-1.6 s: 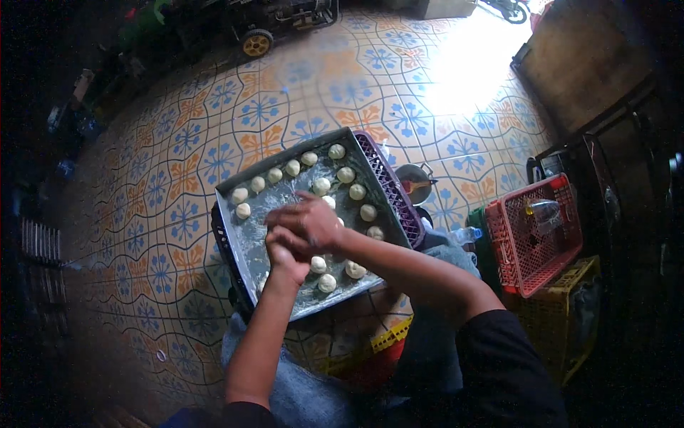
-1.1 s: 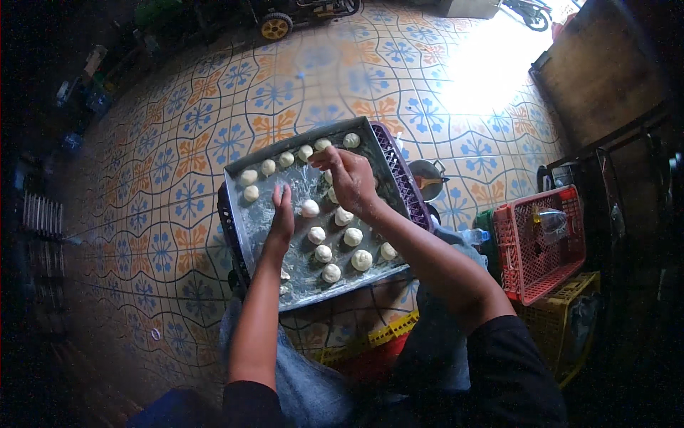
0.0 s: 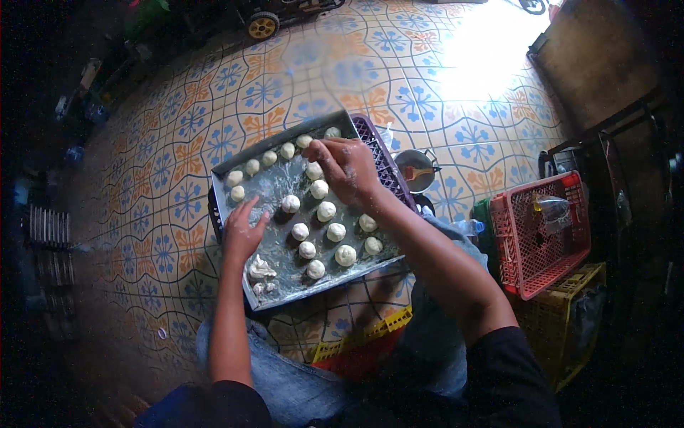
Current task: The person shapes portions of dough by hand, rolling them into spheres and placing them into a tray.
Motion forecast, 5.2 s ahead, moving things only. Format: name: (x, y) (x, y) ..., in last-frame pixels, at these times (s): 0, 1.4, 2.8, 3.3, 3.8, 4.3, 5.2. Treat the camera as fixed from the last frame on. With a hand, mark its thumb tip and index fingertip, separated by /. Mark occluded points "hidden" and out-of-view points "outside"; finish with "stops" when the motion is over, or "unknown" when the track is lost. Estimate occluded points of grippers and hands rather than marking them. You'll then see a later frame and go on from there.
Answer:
dough portion: (261, 267) (273, 265) (277, 242) (229, 251) (258, 219) hidden hidden
left hand: (266, 219)/(255, 201) (287, 282)/(273, 252) (263, 256)/(254, 261) (226, 261)/(224, 254) (227, 257)/(210, 227) (204, 255)/(189, 234) (213, 249)/(202, 232)
right hand: (310, 145)/(312, 159) (269, 279)/(261, 269) (271, 199)/(294, 219) (286, 275)/(274, 264) (255, 232)/(256, 232) (277, 276)/(269, 269) (259, 282)/(256, 276)

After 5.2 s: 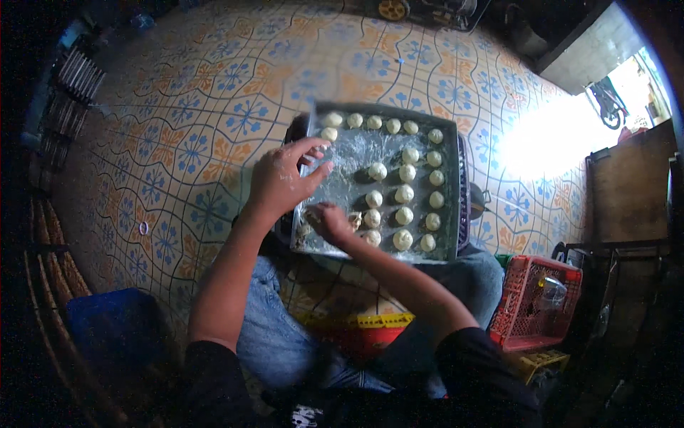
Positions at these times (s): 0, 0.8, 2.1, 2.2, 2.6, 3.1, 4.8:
left hand: (328, 167)/(325, 146) (324, 165)/(320, 144) (396, 176)/(399, 160) (403, 179)/(404, 164) (403, 164)/(400, 160) (397, 165)/(395, 161) (436, 224)/(436, 183)
right hand: (309, 225)/(307, 218) (307, 233)/(308, 222) (415, 154)/(407, 145) (425, 145)/(403, 139) (422, 142)/(388, 141) (413, 141)/(387, 153) (448, 168)/(383, 153)

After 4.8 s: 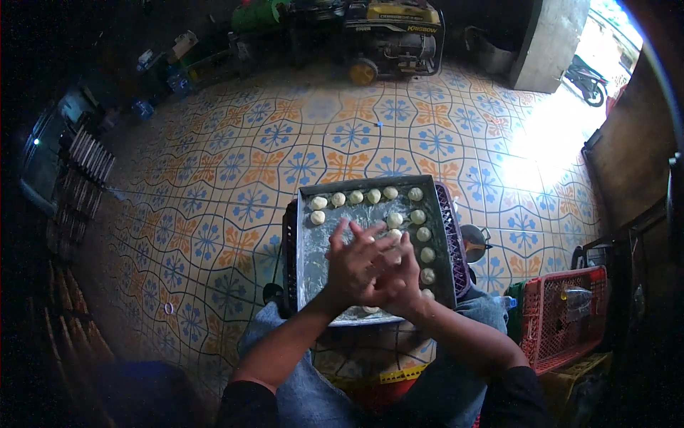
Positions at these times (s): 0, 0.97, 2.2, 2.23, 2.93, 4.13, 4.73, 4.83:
left hand: (404, 286)/(400, 249) (423, 293)/(415, 245) (349, 230)/(394, 232) (350, 232)/(393, 235) (340, 226)/(388, 236) (346, 228)/(393, 234) (356, 244)/(399, 247) (356, 236)/(396, 239)
right hand: (410, 232)/(350, 233) (429, 287)/(424, 245) (361, 248)/(363, 242) (369, 237)/(372, 236) (370, 229)/(369, 232) (359, 245)/(359, 222) (350, 268)/(351, 246) (348, 265)/(349, 241)

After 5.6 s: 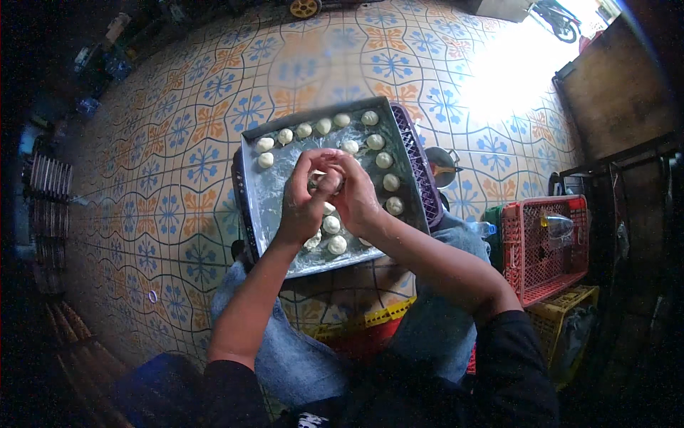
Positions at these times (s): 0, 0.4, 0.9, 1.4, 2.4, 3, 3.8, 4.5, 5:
ragged dough piece: (313, 241) (311, 238) (300, 207) (280, 219) (281, 244) stops
left hand: (326, 168)/(327, 159) (316, 224)/(312, 211) (304, 210)/(301, 204) (271, 224)/(267, 219) (312, 216)/(298, 178) (323, 173)/(360, 175) (292, 179)/(339, 168) (285, 163)/(324, 164) (257, 160)/(325, 143)
right hand: (342, 150)/(324, 151) (353, 134)/(352, 134) (313, 202)/(315, 186) (281, 228)/(283, 218) (325, 155)/(302, 169) (316, 186)/(310, 169) (303, 246)/(285, 213) (311, 177)/(306, 158) (293, 222)/(285, 194)

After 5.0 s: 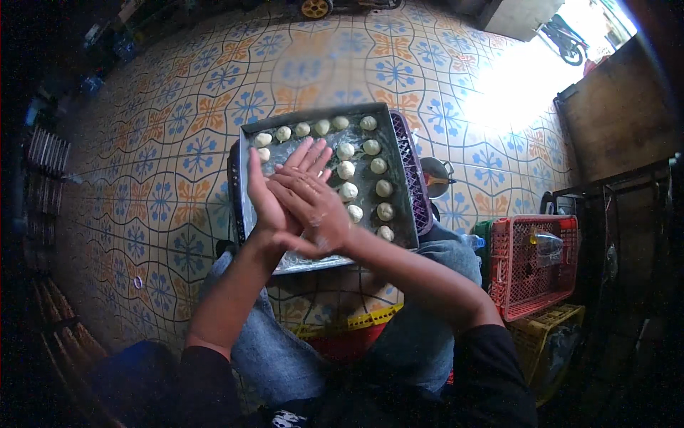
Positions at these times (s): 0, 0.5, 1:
left hand: (256, 151)/(325, 141) (293, 173)/(341, 176) (325, 174)/(332, 175)
right hand: (286, 217)/(280, 188) (314, 168)/(319, 174) (349, 164)/(305, 168)

